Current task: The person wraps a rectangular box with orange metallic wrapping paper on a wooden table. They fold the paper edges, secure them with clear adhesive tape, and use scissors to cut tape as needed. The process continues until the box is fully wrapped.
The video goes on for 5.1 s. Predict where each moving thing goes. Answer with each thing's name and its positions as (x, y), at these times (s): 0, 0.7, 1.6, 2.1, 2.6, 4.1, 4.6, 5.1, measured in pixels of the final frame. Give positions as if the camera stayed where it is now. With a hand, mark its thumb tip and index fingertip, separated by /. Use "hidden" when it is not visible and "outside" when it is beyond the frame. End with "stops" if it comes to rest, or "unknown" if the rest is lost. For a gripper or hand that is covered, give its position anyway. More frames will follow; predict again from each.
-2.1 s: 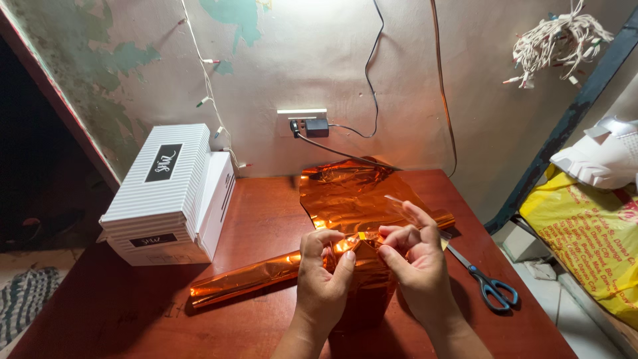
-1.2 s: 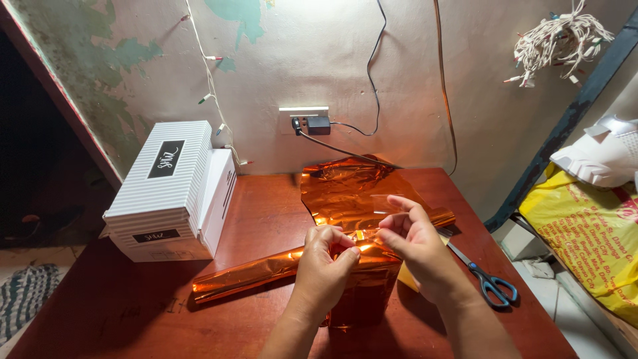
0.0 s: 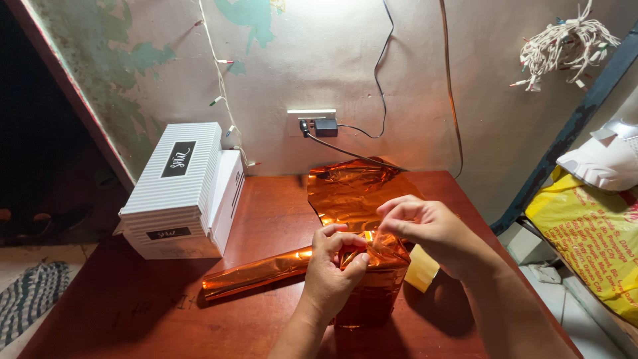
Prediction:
box wrapped in orange foil: (373, 276) (370, 277) (371, 274) (372, 277) (370, 280) (358, 310) (348, 260) (357, 251)
piece of clear tape: (380, 232) (364, 241) (363, 238) hidden hidden hidden hidden hidden
left hand: (367, 257)/(363, 245) (367, 257)/(364, 244) (365, 262)/(364, 225) (364, 258)/(363, 236) (362, 245)/(360, 232) (302, 278)/(328, 277) (337, 264)/(322, 228) (348, 255)/(335, 216)
right hand: (392, 227)/(387, 236) (367, 249)/(372, 240) (366, 243)/(372, 224) (370, 230)/(378, 218) (374, 229)/(375, 218) (404, 288)/(377, 270) (380, 297)/(393, 225) (367, 262)/(376, 217)

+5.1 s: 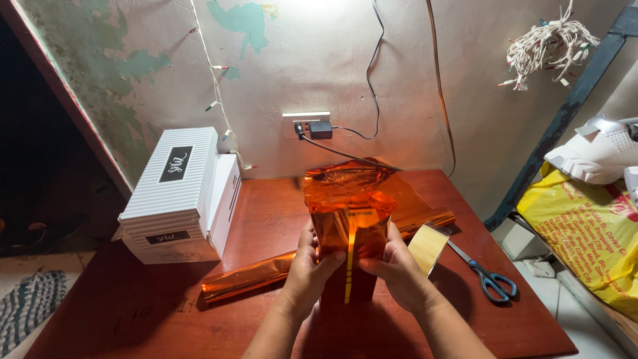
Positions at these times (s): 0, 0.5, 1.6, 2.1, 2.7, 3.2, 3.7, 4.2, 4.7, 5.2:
roll of clear tape: (427, 250) (427, 250) (427, 250) (427, 250) (427, 250) (427, 250) (427, 250) (427, 250) (427, 250) (473, 233)
left hand: (342, 254)/(328, 216) (356, 244)/(334, 213) (351, 252)/(330, 215) (342, 236)/(341, 217) (329, 230)/(323, 204) (332, 229)/(331, 214) (348, 254)/(315, 211) (337, 287)/(310, 253) (379, 334)/(371, 327) (456, 263)/(443, 215)
right hand: (360, 260)/(368, 216) (376, 230)/(386, 188) (377, 245)/(382, 203) (374, 229)/(365, 217) (377, 225)/(375, 198) (371, 222)/(367, 209) (417, 208)/(394, 203) (461, 227)/(452, 217) (457, 235)/(452, 236) (448, 234)/(445, 233)

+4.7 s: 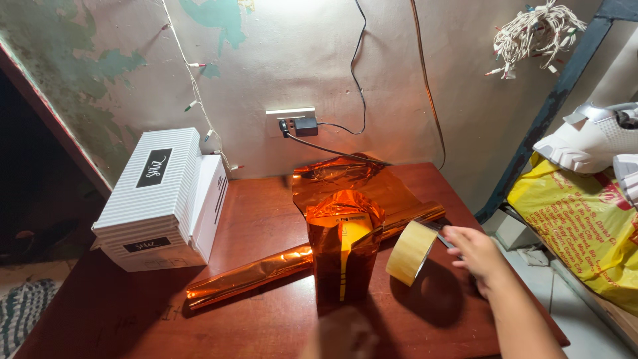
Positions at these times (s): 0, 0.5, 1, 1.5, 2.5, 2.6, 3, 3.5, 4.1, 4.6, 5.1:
roll of clear tape: (412, 253) (440, 246) (458, 263) (464, 259) (468, 273) (468, 274) (466, 274) (463, 276) (461, 274) (464, 267) (459, 267)
blue-handled scissors: (446, 241) (446, 241) (446, 241) (446, 241) (479, 270) (478, 271) (519, 268) (488, 258) (488, 255) (486, 247) (482, 275)
left hand: (371, 337)/(363, 330) (448, 263)/(433, 214) (465, 277)/(415, 213) (455, 245)/(447, 226) (442, 225)/(446, 229) (440, 226)/(447, 230) (446, 231)/(447, 228) (442, 231)/(446, 230) (447, 225)/(445, 225) (448, 253)/(422, 204) (450, 246)/(436, 214)
right hand: (450, 232)/(446, 233) (441, 232)/(438, 231) (451, 240)/(448, 242) (461, 240)/(453, 235) (493, 291)/(507, 286) (497, 290)/(508, 287) (531, 304)/(536, 283) (504, 285)/(510, 268) (505, 271)/(518, 269) (501, 264)/(505, 267) (498, 293)/(512, 286)

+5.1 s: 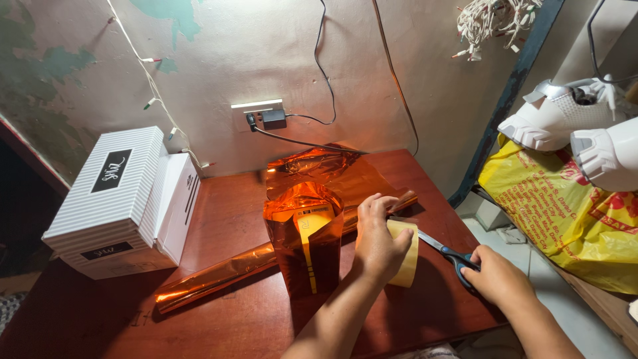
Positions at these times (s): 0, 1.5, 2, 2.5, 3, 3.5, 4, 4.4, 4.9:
box wrapped in orange foil: (306, 240) (310, 235) (311, 238) (308, 233) (307, 222) (309, 228) stops
roll of clear tape: (402, 253) (393, 232) (349, 243) stops
blue-handled scissors: (450, 255) (464, 269) (464, 269) (464, 269) (464, 269) (464, 269) hidden hidden hidden
piece of clear tape: hidden (409, 176) (327, 170) (302, 178) (304, 172) (294, 170) (320, 147) (315, 187) (312, 194)
left hand: (409, 230)/(394, 200) (320, 250)/(256, 192) (316, 247)/(250, 190) (319, 252)/(256, 187) (340, 280)/(325, 246) (356, 297)/(339, 240) (350, 291)/(339, 236) (344, 281)/(345, 229) (346, 284)/(344, 242)
right hand: (464, 272)/(477, 264) (394, 222)/(417, 176) (333, 249)/(337, 171) (328, 225)/(307, 176) (326, 221)/(306, 164) (319, 217)/(295, 161) (322, 187)/(317, 140) (319, 200)/(321, 203) (318, 207)/(318, 209)

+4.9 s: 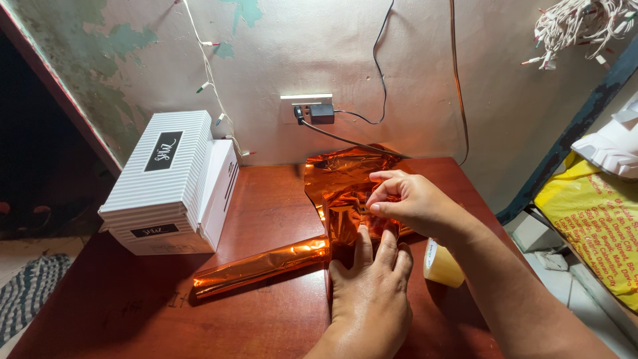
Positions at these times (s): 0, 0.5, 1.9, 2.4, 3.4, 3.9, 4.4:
roll of clear tape: (444, 261) (444, 261) (444, 261) (444, 261) (444, 261) (464, 253) (470, 253)
left hand: (399, 295)/(399, 250) (399, 296)/(398, 251) (399, 305)/(395, 264) (398, 304)/(395, 263) (402, 323)/(408, 284) (459, 294)/(437, 240) (452, 270)/(443, 264)
right hand: (374, 210)/(373, 212) (374, 224)/(371, 211) (390, 222)/(371, 210) (393, 232)/(371, 219) (449, 217)/(444, 192) (459, 215)/(456, 220) (462, 219)/(463, 222)

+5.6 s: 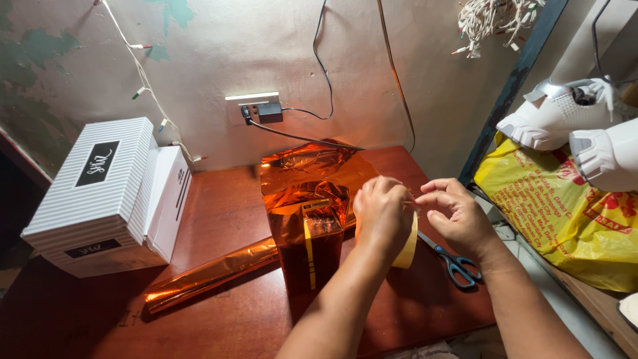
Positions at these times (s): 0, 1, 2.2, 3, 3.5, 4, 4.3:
blue-handled scissors: (449, 259) (450, 261) (453, 214) (451, 216) (449, 253) (452, 269) (452, 269)
piece of clear tape: hidden hidden hidden (388, 171) (397, 195) (428, 212) (420, 204)
left hand: (416, 206)/(410, 198) (415, 196)/(411, 195) (411, 195)/(411, 194) (408, 220)/(381, 171) (400, 222)/(392, 195) (422, 231)/(420, 213) (414, 245)/(415, 205)
right hand: (431, 213)/(417, 204) (470, 282)/(476, 274) (460, 242)/(476, 228) (453, 236)/(465, 242) (459, 272)/(477, 262) (456, 223)/(444, 207) (428, 213)/(428, 209)

